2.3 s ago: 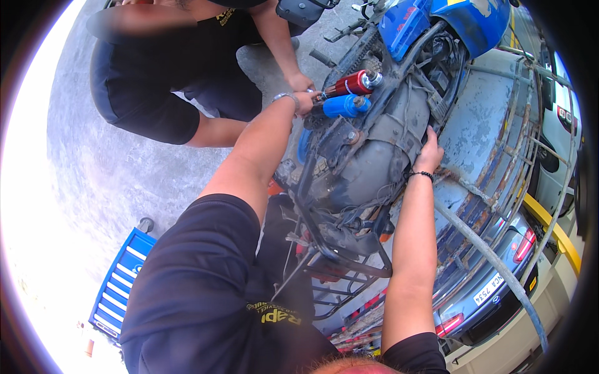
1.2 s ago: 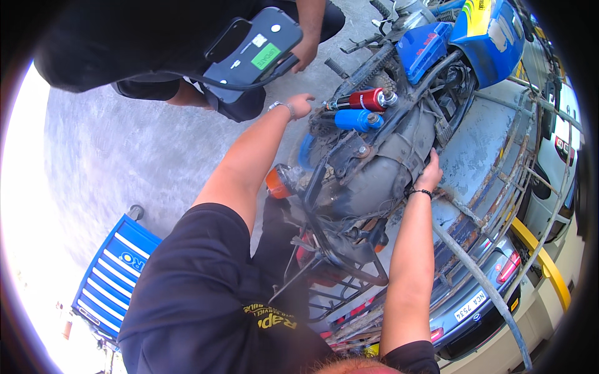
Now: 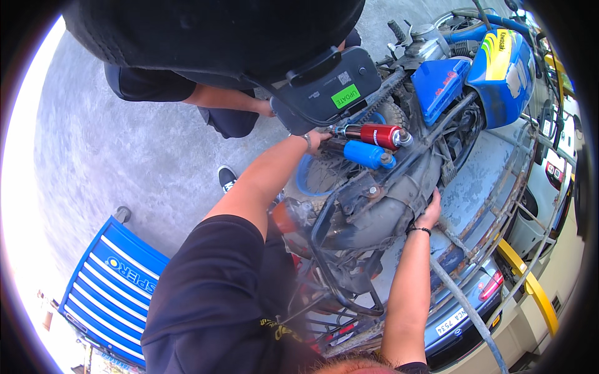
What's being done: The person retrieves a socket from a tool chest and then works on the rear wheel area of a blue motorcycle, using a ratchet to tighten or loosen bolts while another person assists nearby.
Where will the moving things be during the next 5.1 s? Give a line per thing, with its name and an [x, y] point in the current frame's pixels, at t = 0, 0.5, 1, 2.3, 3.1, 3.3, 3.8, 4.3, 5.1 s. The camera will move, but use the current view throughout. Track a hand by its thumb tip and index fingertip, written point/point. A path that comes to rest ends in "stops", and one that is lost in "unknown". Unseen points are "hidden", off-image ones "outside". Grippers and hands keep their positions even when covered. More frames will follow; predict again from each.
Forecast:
left hand: [316, 152]/[332, 135] [313, 145]/[318, 130] [225, 223]/[229, 218] [232, 224]/[233, 215] [227, 221]/[225, 216] [231, 220]/[229, 215] [235, 218]/[237, 211] [229, 222]/[228, 216] [232, 220]/[231, 214]
right hand: [438, 188]/[428, 186] [440, 188]/[430, 183] [443, 187]/[434, 180] [447, 186]/[440, 180] [452, 185]/[443, 180] [449, 185]/[441, 180] [445, 184]/[437, 178] [450, 184]/[441, 177] [445, 185]/[437, 179]

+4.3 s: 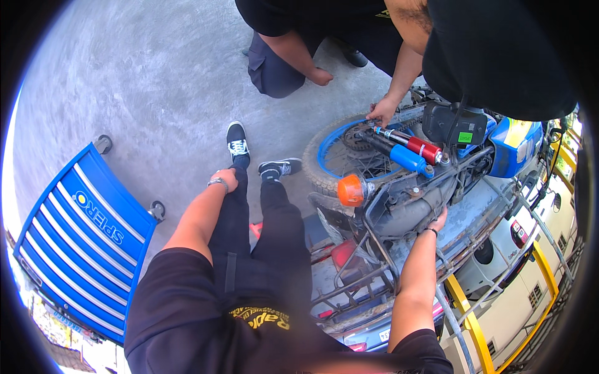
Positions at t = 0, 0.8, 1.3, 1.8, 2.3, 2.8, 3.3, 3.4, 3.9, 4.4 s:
left hand: [234, 181]/[232, 174] [238, 180]/[236, 174] [251, 171]/[246, 166] [292, 165]/[293, 163] [261, 171]/[258, 170] [251, 182]/[246, 173] [251, 178]/[249, 167] [259, 174]/[258, 165] [324, 292]/[342, 271] [312, 272]/[330, 249]
right hand: [447, 205]/[439, 198] [444, 205]/[437, 198] [438, 201]/[430, 200] [437, 198]/[428, 205] [438, 198]/[429, 207] [437, 198]/[429, 205] [434, 193]/[425, 202] [435, 192]/[426, 202] [441, 268]/[457, 240] [396, 214]/[404, 193]

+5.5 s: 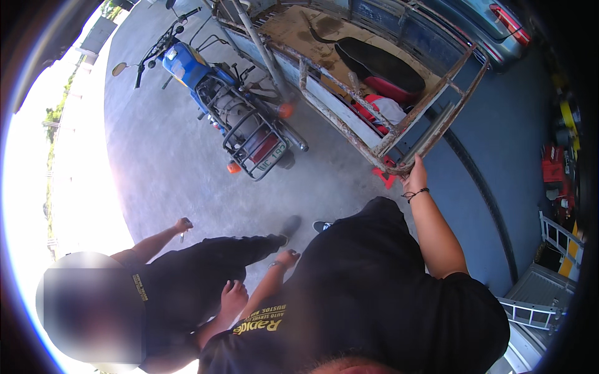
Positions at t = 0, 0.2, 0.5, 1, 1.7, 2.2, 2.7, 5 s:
left hand: [299, 254]/[295, 251] [304, 255]/[297, 255] [352, 234]/[344, 235] [363, 185]/[379, 178] [373, 200]/[377, 183] [436, 204]/[433, 215] [465, 185]/[457, 187] [433, 188]/[426, 194]
right hand: [420, 155]/[409, 158] [411, 160]/[403, 165] [432, 184]/[432, 178] [430, 127]/[430, 119] [436, 145]/[428, 137] [439, 145]/[428, 140] [437, 142]/[429, 139] [448, 133]/[441, 127]

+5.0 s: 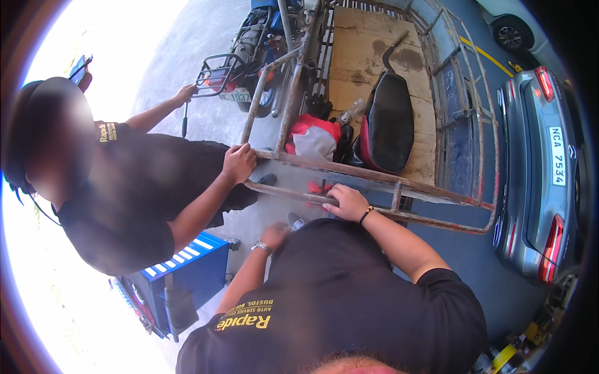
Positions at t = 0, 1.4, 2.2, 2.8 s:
left hand: [288, 228]/[284, 226] [297, 217]/[312, 199] [301, 223]/[302, 227] [315, 195]/[326, 191]
right hand: [326, 206]/[332, 197] [289, 250]/[300, 245] [320, 199]/[319, 184] [323, 203]/[324, 198]

